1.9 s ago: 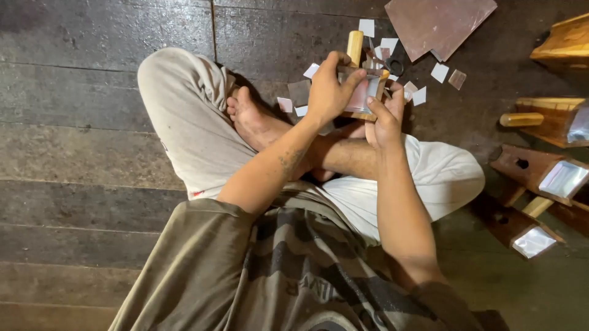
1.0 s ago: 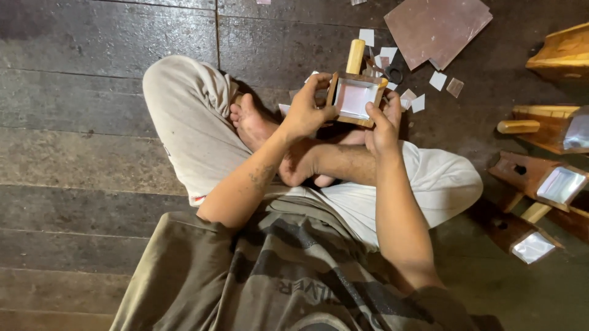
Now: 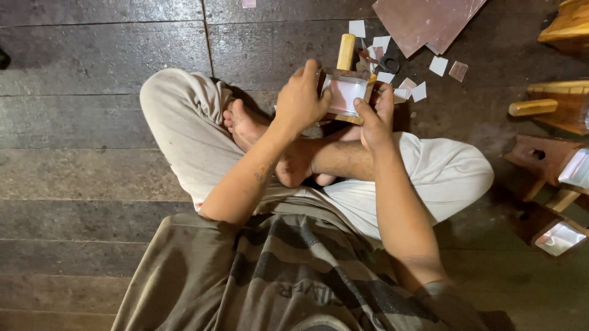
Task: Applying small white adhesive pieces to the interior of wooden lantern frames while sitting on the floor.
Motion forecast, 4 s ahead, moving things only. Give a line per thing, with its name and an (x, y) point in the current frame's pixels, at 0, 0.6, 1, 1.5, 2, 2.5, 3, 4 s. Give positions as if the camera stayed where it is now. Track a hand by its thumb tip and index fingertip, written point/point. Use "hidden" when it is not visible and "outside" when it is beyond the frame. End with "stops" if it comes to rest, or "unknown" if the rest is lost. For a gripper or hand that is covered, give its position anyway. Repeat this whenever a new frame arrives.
wooden lantern frame with peg and silver lining: (346, 94) (347, 94) (345, 94) (357, 94) (364, 113) (361, 129) (353, 150) (358, 166)
left hand: (329, 86)/(317, 74) (332, 80)/(319, 76) (298, 68)/(308, 64) (320, 117)/(323, 69) (342, 157)/(318, 95) (331, 179)/(300, 113) (289, 220)/(283, 135) (282, 188)/(300, 146)
right hand: (357, 100)/(371, 86) (358, 100)/(371, 84) (359, 99)/(373, 82) (380, 111)/(392, 83) (363, 165)/(412, 125) (356, 189)/(409, 152) (370, 185)/(377, 138) (373, 199)/(407, 167)

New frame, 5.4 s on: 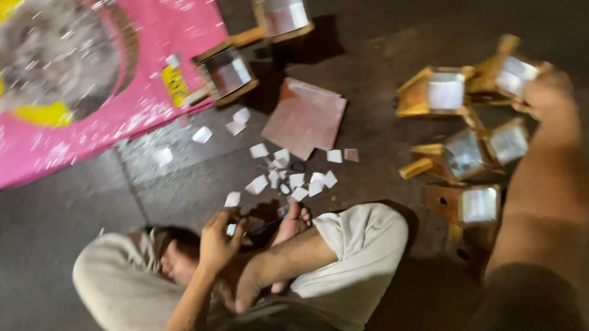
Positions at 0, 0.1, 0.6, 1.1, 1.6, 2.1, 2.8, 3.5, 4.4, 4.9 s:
wooden lantern frame with peg and silver lining: (504, 76) (505, 77) (514, 90) (492, 97) stops
wooden lantern frame with peg: (225, 74) (225, 74) (225, 74) (231, 94) (231, 201) (248, 203) (251, 189) (223, 214) (226, 209) (226, 209)
folded silver sheet liner: (225, 72) (225, 72) (225, 72) (230, 92) (226, 204) (240, 208) (272, 198) (262, 260) outside (263, 315)
left hand: (243, 221)/(239, 212) (245, 209)/(241, 198) (214, 89)/(203, 51) (207, 93)/(203, 83) (214, 212)/(202, 204) (215, 208)/(214, 195) (222, 198)/(216, 186) (197, 234)/(185, 211) (232, 307)/(224, 311) (253, 308)/(248, 304)
right hand: (517, 96)/(532, 85) (531, 82)/(521, 83) (541, 107)/(542, 100) (357, 155)/(368, 144) (242, 199)/(254, 176) (252, 196)/(255, 181) (285, 200)/(291, 199) (274, 259)/(288, 265) outside (268, 298)/(268, 286)

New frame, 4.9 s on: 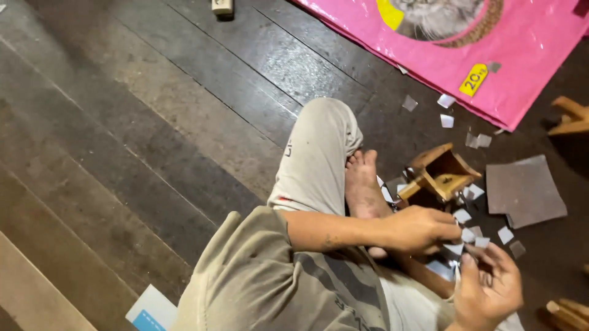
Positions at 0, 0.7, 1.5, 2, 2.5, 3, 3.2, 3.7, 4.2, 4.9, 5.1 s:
folded silver sheet liner: (454, 257) (453, 268) (456, 273) (456, 276) (452, 279) (451, 281) (450, 265) (459, 269) (473, 267) (491, 277) (484, 276)
left hand: (439, 245)/(451, 240) (438, 251)/(458, 246) (440, 254)/(461, 249) (442, 258)/(460, 256) (440, 259)/(462, 256) (438, 262)/(455, 260) (436, 253)/(451, 250) (452, 258)/(454, 256) (474, 266)/(486, 260) (487, 279)/(490, 278) (484, 277)/(482, 277)
right hand: (472, 252)/(488, 246) (476, 264)/(488, 258) (474, 272)/(500, 260) (479, 279)/(493, 271) (475, 278)/(492, 273) (476, 287)/(499, 281) (510, 309)/(532, 288) (464, 271)/(479, 269) (493, 264)/(485, 267) (506, 276)/(491, 276) (501, 276)/(486, 277)

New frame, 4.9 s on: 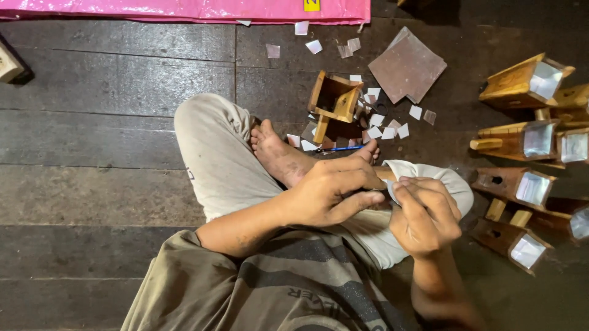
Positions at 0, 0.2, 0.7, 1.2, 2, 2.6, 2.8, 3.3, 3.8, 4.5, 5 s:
folded silver sheet liner: (388, 191) (381, 195) (366, 195) (359, 197) (362, 183) (371, 178) (371, 179) (368, 187) (354, 190) (361, 195) (363, 198)
left hand: (383, 199)/(386, 194) (376, 203)/(377, 201) (369, 197)/(367, 198) (368, 186)/(365, 188) (345, 150)/(344, 155) (359, 170)/(376, 148) (366, 171)/(374, 162) (368, 184)/(365, 172) (352, 178)/(355, 177) (354, 181)/(361, 177) (354, 186)/(360, 182)
right hand: (401, 180)/(391, 187) (397, 183)/(388, 191) (392, 174)/(383, 184) (388, 169)/(382, 181) (394, 165)/(390, 175) (390, 174)/(383, 181) (384, 176)/(383, 181) (367, 184)/(383, 169) (365, 188)/(371, 173) (372, 197)/(376, 187) (378, 205)/(380, 196)

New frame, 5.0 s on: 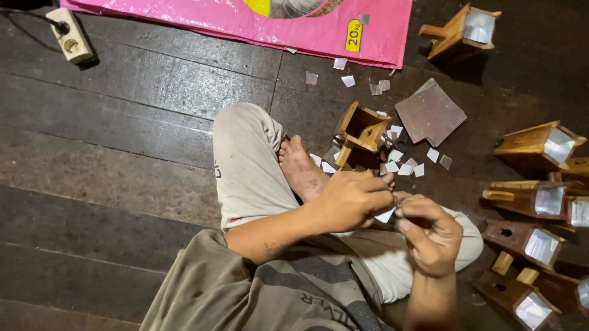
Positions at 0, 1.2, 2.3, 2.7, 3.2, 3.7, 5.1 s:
folded silver sheet liner: (388, 215) (389, 210) (402, 213) (402, 215) (395, 218) (393, 219) (387, 220)
left hand: (380, 203)/(387, 201) (380, 201)/(384, 198) (402, 217)/(417, 197) (394, 208)/(415, 202) (404, 219)/(410, 204) (405, 224)/(407, 207) (395, 229)/(402, 196)
right hand: (402, 224)/(407, 215) (407, 220)/(419, 211) (410, 209)/(407, 216) (412, 208)/(405, 218) (402, 222)/(401, 223) (402, 220)/(397, 225) (399, 216)/(399, 224)

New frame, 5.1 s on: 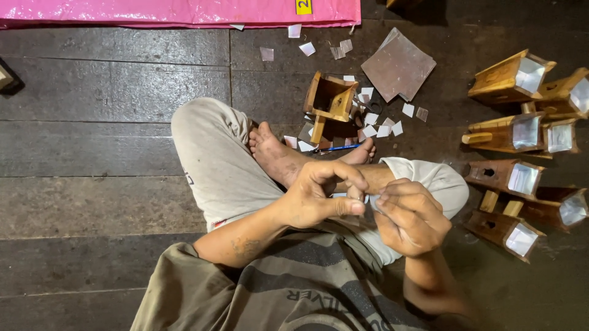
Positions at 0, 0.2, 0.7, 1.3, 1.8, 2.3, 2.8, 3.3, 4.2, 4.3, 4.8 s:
folded silver sheet liner: (363, 203) (361, 203) (354, 204) (362, 189) (367, 173) (359, 173) (365, 178) (363, 186) (362, 184) (362, 186) (377, 189)
left hand: (371, 213)/(372, 178) (369, 211)/(372, 175) (364, 204)/(371, 174) (363, 193)/(370, 176) (358, 175)/(367, 150) (348, 165)/(365, 153) (357, 167)/(353, 171) (358, 173)/(350, 181) (354, 170)/(350, 176) (355, 172)/(350, 178) (367, 179)/(363, 184)
right hand: (375, 194)/(376, 203) (372, 192)/(376, 199) (368, 190)/(374, 196) (381, 178)/(383, 188) (392, 163)/(395, 171) (372, 163)/(370, 168) (360, 190)/(388, 165) (371, 180)/(377, 179) (374, 189)/(383, 167) (374, 188)/(376, 176) (388, 205)/(399, 191)

